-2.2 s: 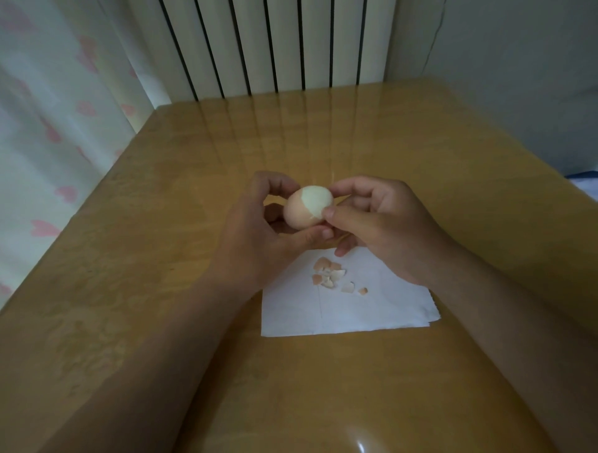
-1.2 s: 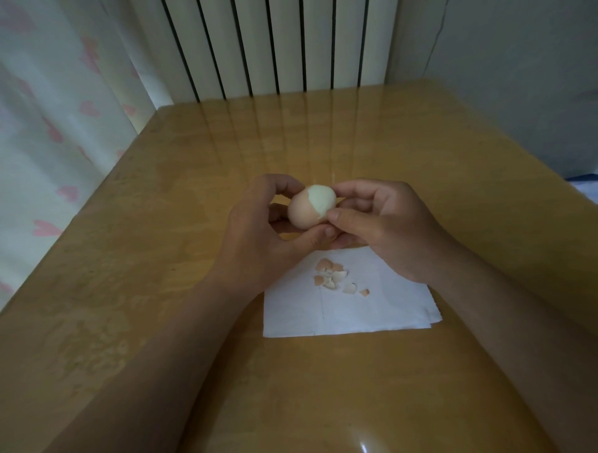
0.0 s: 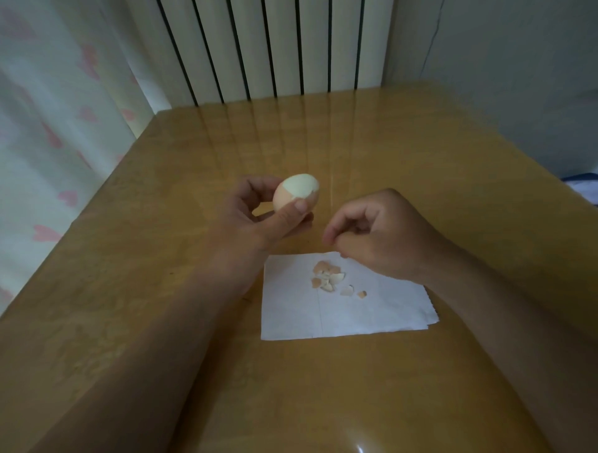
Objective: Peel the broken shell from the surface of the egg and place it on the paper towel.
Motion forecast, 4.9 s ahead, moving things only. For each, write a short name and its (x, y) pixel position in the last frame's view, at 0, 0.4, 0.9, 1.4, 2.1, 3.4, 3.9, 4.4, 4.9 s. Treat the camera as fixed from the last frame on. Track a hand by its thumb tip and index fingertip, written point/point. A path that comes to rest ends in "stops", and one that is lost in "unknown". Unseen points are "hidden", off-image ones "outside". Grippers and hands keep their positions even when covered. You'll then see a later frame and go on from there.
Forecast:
boiled egg: (296, 194) (308, 206) (309, 209) (313, 215) (309, 213) (302, 203) (306, 208) stops
left hand: (309, 205)/(288, 190) (325, 228)/(295, 193) (334, 235)/(302, 189) (331, 241)/(309, 196) (322, 234)/(302, 201) (293, 197)/(297, 193) (312, 221)/(299, 200) (324, 224)/(294, 197) (324, 224)/(295, 198)
right hand: (337, 239)/(323, 244) (321, 208)/(324, 222) (330, 222)/(324, 221) (335, 229)/(326, 232) (334, 229)/(326, 233) (329, 240)/(312, 244) (328, 211)/(323, 216) (336, 202)/(334, 210) (338, 197)/(338, 208)

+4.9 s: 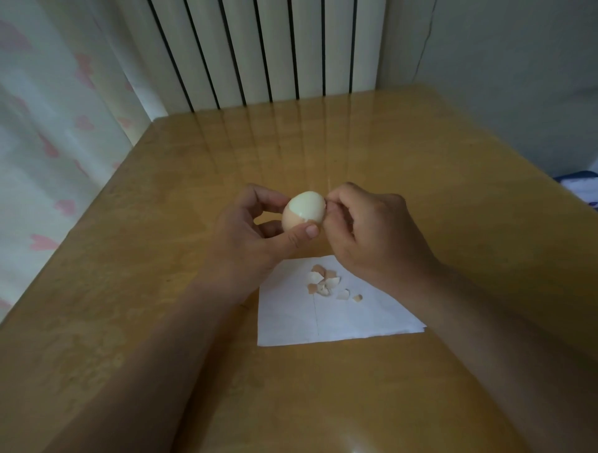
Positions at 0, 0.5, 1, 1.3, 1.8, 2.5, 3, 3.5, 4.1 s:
boiled egg: (304, 212) (303, 216) (303, 214) (303, 216) (303, 216) (291, 212) (304, 220) stops
left hand: (318, 229)/(289, 204) (319, 237)/(292, 206) (310, 227)/(292, 203) (315, 228)/(295, 203) (311, 227)/(297, 202) (278, 206)/(292, 197) (303, 231)/(296, 207) (316, 241)/(298, 203) (315, 234)/(300, 202)
right hand: (332, 201)/(332, 212) (328, 210)/(325, 217) (338, 213)/(325, 218) (325, 215)/(321, 219) (327, 222)/(323, 222) (335, 250)/(316, 260) (315, 223)/(322, 225) (325, 219)/(317, 216) (332, 212)/(328, 222)

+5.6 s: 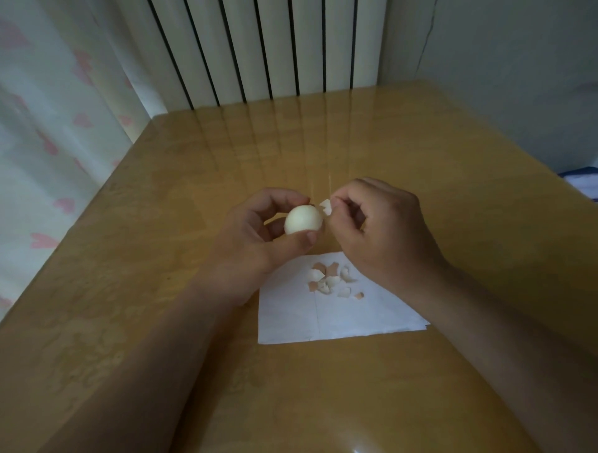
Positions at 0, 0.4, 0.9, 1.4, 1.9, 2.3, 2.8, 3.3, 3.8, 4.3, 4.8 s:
boiled egg: (305, 222) (286, 214) (306, 224) (306, 226) (306, 227) (297, 215) (307, 213) (304, 210) (305, 214) (309, 216) (294, 207)
left hand: (321, 238)/(308, 206) (291, 222)/(293, 194) (316, 245)/(305, 193) (320, 247)/(307, 205) (322, 247)/(307, 203) (310, 235)/(296, 199) (310, 211)/(309, 195) (323, 239)/(305, 202) (325, 242)/(303, 199) (324, 244)/(306, 200) (292, 223)/(294, 192)
right hand: (340, 200)/(339, 213) (328, 247)/(311, 252) (319, 207)/(317, 207) (331, 207)/(316, 207) (328, 207)/(327, 215) (332, 232)/(326, 237) (312, 212)/(322, 206) (320, 215)/(313, 202) (330, 213)/(322, 210) (335, 218)/(338, 224) (320, 249)/(322, 255)

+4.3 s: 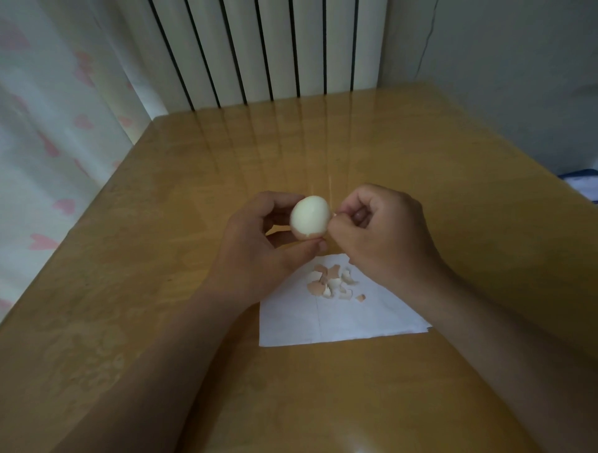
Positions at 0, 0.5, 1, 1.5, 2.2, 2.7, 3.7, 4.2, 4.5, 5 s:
boiled egg: (310, 218) (295, 208) (307, 218) (309, 223) (282, 211) (275, 210) (272, 210) (297, 221) (302, 223) (303, 220)
left hand: (325, 246)/(307, 201) (293, 225)/(296, 194) (322, 233)/(311, 204) (324, 238)/(309, 206) (269, 213)/(292, 185) (261, 211)/(280, 189) (259, 209)/(276, 191) (286, 219)/(304, 197) (295, 226)/(310, 201) (320, 227)/(309, 197)
right hand: (336, 220)/(339, 226) (322, 251)/(323, 257) (319, 214)/(319, 206) (329, 219)/(330, 218) (327, 260)/(314, 269) (324, 252)/(318, 261) (308, 235)/(306, 241) (318, 290)/(333, 282) (318, 231)/(326, 234) (322, 221)/(312, 215)

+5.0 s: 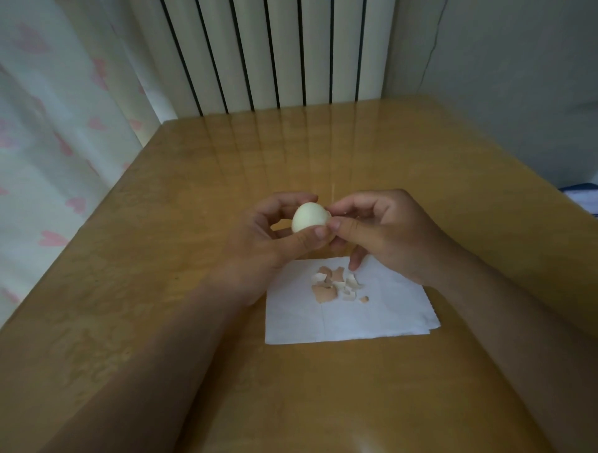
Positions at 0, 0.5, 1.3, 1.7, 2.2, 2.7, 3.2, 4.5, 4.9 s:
boiled egg: (311, 222) (311, 223) (309, 222) (315, 225) (316, 228) (302, 217) (293, 213) (304, 252) (307, 255)
eggshell fragment: hidden (337, 211) (348, 318) stops
left hand: (328, 229)/(317, 201) (319, 225)/(314, 195) (310, 219)/(319, 199) (326, 222)/(320, 202) (332, 243)/(319, 205) (301, 218)/(301, 196) (288, 212)/(295, 194) (296, 188)/(331, 209) (300, 190)/(331, 209)
right hand: (329, 224)/(320, 218) (345, 211)/(337, 220) (320, 227)/(336, 234) (331, 219)/(332, 219) (341, 223)/(335, 221) (350, 216)/(345, 220) (321, 285)/(345, 280) (306, 243)/(302, 229) (314, 222)/(317, 232)

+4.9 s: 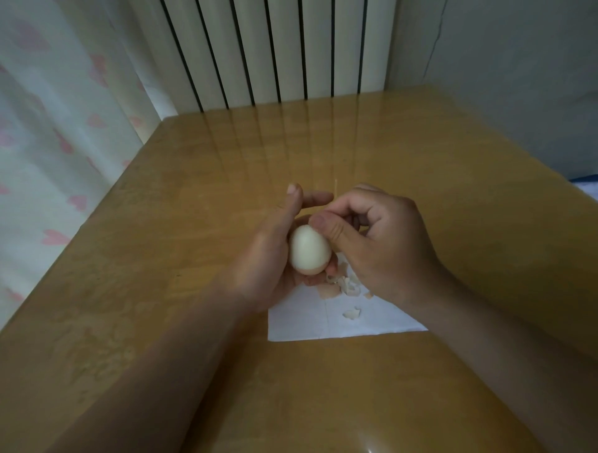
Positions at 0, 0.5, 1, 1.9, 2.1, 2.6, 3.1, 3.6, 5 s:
boiled egg: (309, 249) (296, 223) (302, 213) (316, 216) (317, 214) (323, 219) (326, 228) (323, 215) (318, 215)
left hand: (301, 183)/(333, 203) (287, 212)/(308, 197) (305, 198)/(312, 193) (318, 228)/(325, 192) (320, 228)/(324, 197) (336, 242)/(325, 200) (337, 248)/(330, 207) (319, 224)/(315, 195) (336, 237)/(320, 203)
right hand: (316, 216)/(319, 226) (326, 270)/(341, 269) (328, 285)/(388, 268) (325, 215)/(327, 198) (324, 223)/(325, 197) (338, 230)/(323, 202) (348, 229)/(323, 207) (348, 221)/(342, 208) (338, 211)/(328, 209)

